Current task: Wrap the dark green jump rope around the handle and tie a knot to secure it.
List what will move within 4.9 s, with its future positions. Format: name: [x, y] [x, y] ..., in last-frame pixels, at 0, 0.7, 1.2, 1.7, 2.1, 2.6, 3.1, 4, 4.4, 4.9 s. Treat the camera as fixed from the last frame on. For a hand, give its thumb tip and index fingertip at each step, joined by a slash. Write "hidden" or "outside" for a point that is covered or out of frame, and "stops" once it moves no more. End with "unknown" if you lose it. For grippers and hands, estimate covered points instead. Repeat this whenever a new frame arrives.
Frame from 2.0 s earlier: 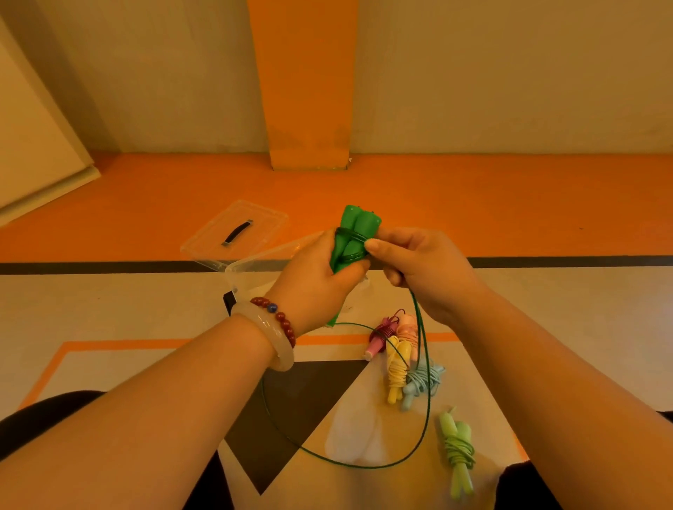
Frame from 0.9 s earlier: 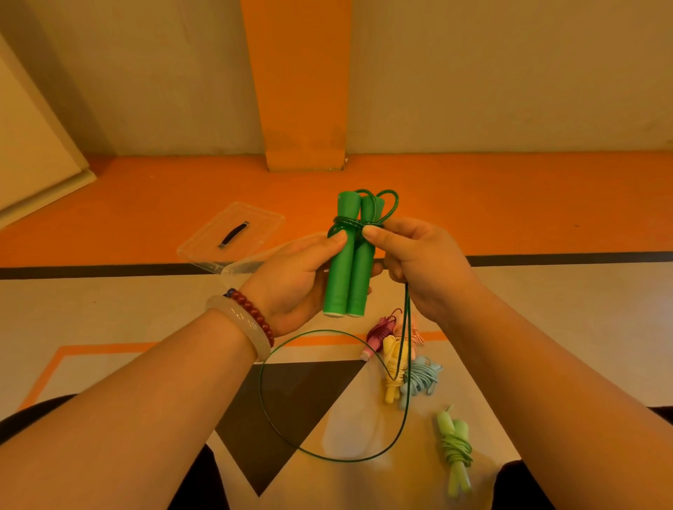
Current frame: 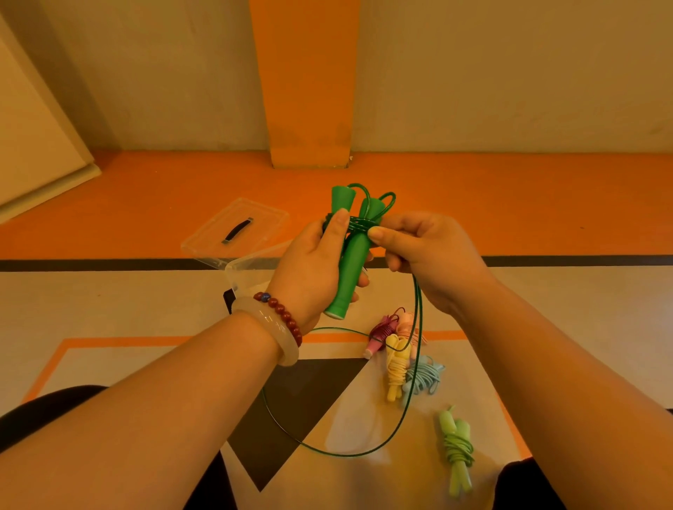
dark green jump rope: [354, 242] [358, 246] [358, 235] [362, 233] [362, 243] [357, 238] [356, 235] [354, 235] [341, 242] [355, 236]
left hand: [343, 209]/[358, 227] [344, 208]/[384, 252] [377, 240]/[371, 234] [381, 251]/[379, 244] [376, 254]/[396, 257] [375, 251]/[380, 252] [370, 246]/[377, 241] [374, 243]/[373, 242] [364, 247]/[367, 249] [379, 242]/[389, 243]
right hand: [368, 231]/[366, 231] [378, 231]/[359, 228] [366, 226]/[356, 214] [387, 233]/[365, 217] [377, 230]/[361, 225] [366, 226]/[363, 199] [382, 228]/[375, 212] [399, 223]/[395, 236] [379, 237]/[375, 254] [386, 222]/[383, 243]

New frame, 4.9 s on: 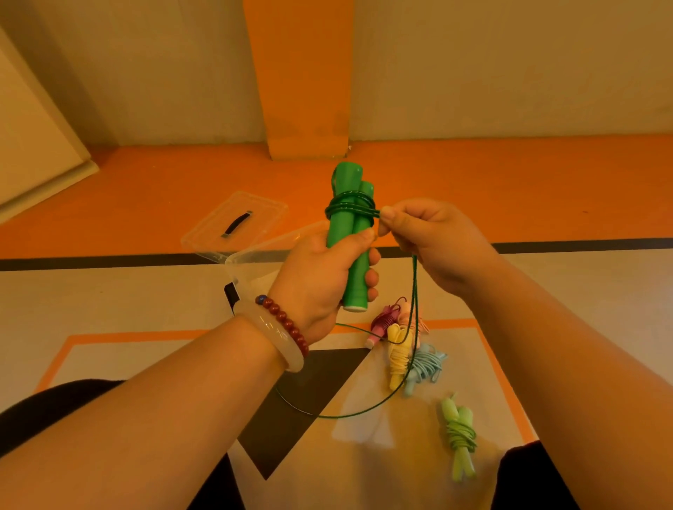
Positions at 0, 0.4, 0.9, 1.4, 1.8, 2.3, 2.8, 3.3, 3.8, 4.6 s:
dark green jump rope: [349, 225] [352, 239] [347, 237] [345, 228] [354, 229] [358, 229] [356, 232] [354, 220] [355, 216] [346, 224]
left hand: [374, 231]/[384, 231] [342, 204]/[381, 255] [350, 215]/[337, 217] [360, 241]/[352, 206] [366, 222]/[371, 232] [352, 212]/[363, 237] [385, 250]/[364, 216] [368, 233]/[372, 227] [376, 243]/[373, 222] [354, 246]/[347, 231]
right hand: [381, 210]/[379, 231] [374, 223]/[362, 241] [360, 217]/[363, 239] [365, 225]/[363, 235] [375, 221]/[383, 229] [379, 214]/[363, 221] [363, 221]/[364, 233] [379, 216]/[376, 212] [372, 212]/[363, 202] [355, 226]/[360, 237]

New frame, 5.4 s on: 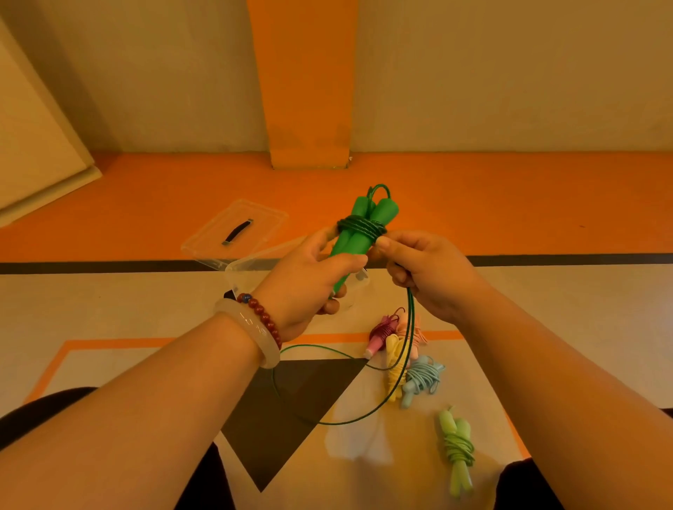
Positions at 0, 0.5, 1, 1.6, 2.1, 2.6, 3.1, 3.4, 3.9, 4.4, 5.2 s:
dark green jump rope: [357, 236] [358, 231] [362, 223] [358, 227] [354, 215] [365, 223] [355, 220] [362, 219] [356, 220] [351, 216] [360, 218]
left hand: [362, 255]/[361, 225] [367, 245]/[376, 240] [353, 222]/[376, 234] [380, 262]/[359, 233] [357, 231]/[369, 230] [359, 226]/[358, 195] [351, 222]/[369, 212] [352, 216]/[377, 219] [361, 228]/[375, 225] [376, 240]/[360, 199] [371, 246]/[360, 204]
right hand: [377, 239]/[366, 251] [367, 226]/[357, 224] [376, 228]/[368, 221] [364, 222]/[367, 246] [374, 217]/[368, 221] [374, 217]/[364, 228] [371, 223]/[360, 223] [380, 223]/[371, 237] [377, 223]/[365, 242] [367, 222]/[362, 241] [369, 229]/[358, 207]

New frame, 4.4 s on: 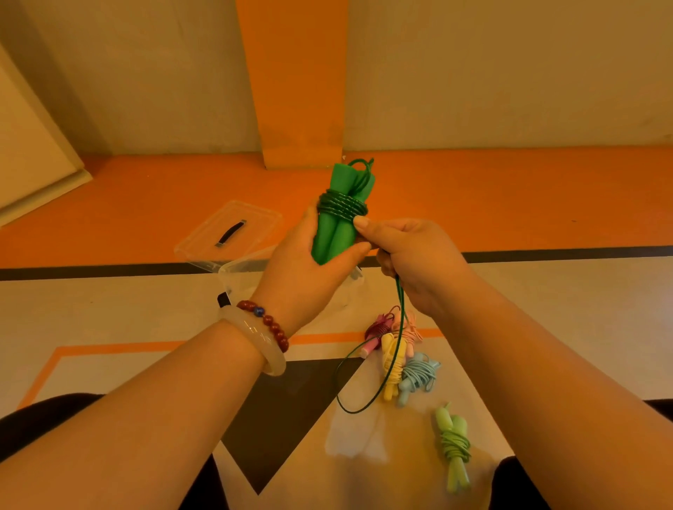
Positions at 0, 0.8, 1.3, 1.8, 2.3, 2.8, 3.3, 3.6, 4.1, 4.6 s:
left hand: [366, 239]/[349, 198] [361, 245]/[349, 203] [346, 227]/[356, 214] [340, 215]/[365, 226] [365, 237]/[354, 195] [360, 247]/[352, 219] [353, 243]/[318, 183] [354, 242]/[352, 226] [348, 247]/[347, 240] [351, 249]/[323, 181]
right hand: [357, 221]/[352, 240] [358, 228]/[347, 206] [355, 221]/[349, 209] [364, 217]/[359, 213] [355, 216]/[344, 221] [364, 227]/[345, 214] [362, 230]/[354, 213] [359, 222]/[360, 226] [360, 219]/[359, 218] [353, 229]/[356, 185]

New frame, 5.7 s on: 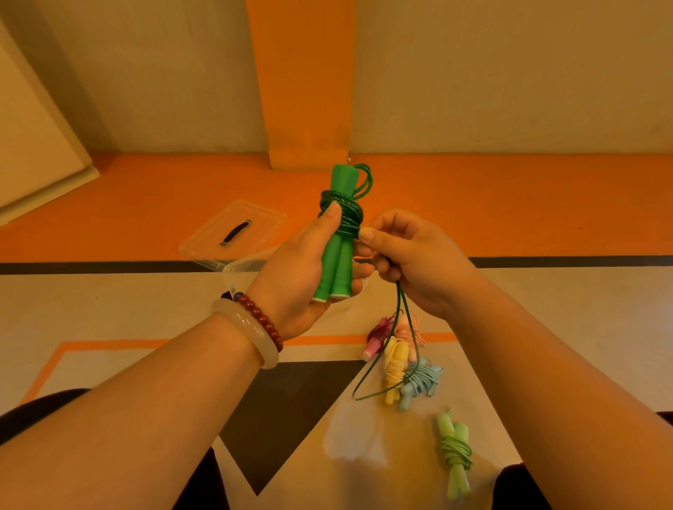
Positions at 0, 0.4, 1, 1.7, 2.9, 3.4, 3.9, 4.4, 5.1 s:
dark green jump rope: [341, 226] [351, 229] [324, 228] [330, 229] [341, 227] [325, 223] [334, 224] [338, 229] [353, 230]
left hand: [342, 203]/[369, 226] [350, 211]/[358, 207] [337, 215]/[349, 204] [338, 206]/[348, 212] [326, 207]/[333, 202] [308, 203]/[325, 210] [346, 210]/[342, 223] [339, 209]/[351, 232] [333, 208]/[366, 233]
right hand: [362, 234]/[362, 232] [363, 232]/[358, 220] [338, 257]/[342, 203] [363, 232]/[357, 240] [355, 236]/[350, 241] [343, 247]/[330, 238] [350, 238]/[349, 252] [349, 239]/[351, 247] [357, 240]/[373, 242]

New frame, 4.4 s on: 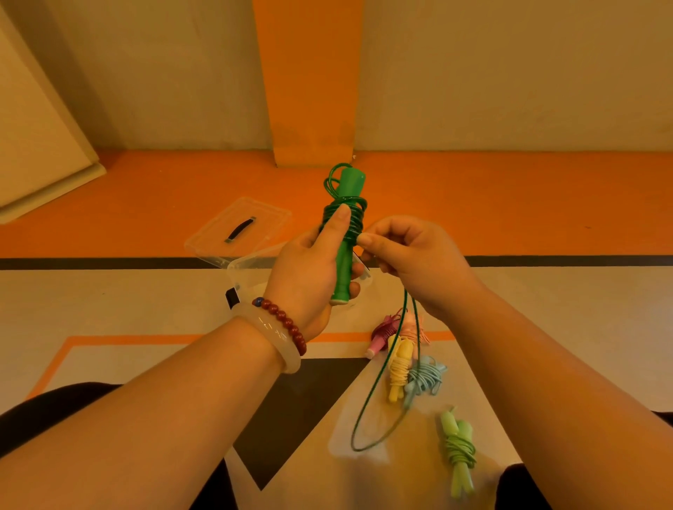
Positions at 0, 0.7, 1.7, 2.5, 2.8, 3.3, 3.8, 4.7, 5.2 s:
dark green jump rope: [345, 226] [359, 226] [353, 217] [342, 214] [345, 214] [357, 220] [356, 217] [352, 219] [349, 223]
left hand: [346, 206]/[358, 229] [340, 204]/[373, 230] [337, 198]/[365, 219] [348, 204]/[350, 221] [340, 201]/[353, 219] [351, 210]/[379, 230] [351, 215]/[370, 220] [339, 200]/[366, 217] [383, 237]/[370, 222]
right hand: [356, 236]/[358, 244] [363, 237]/[380, 239] [373, 234]/[371, 241] [351, 234]/[348, 250] [359, 230]/[355, 245] [357, 234]/[367, 260] [358, 228]/[373, 261] [375, 227]/[381, 259] [364, 229]/[364, 257]

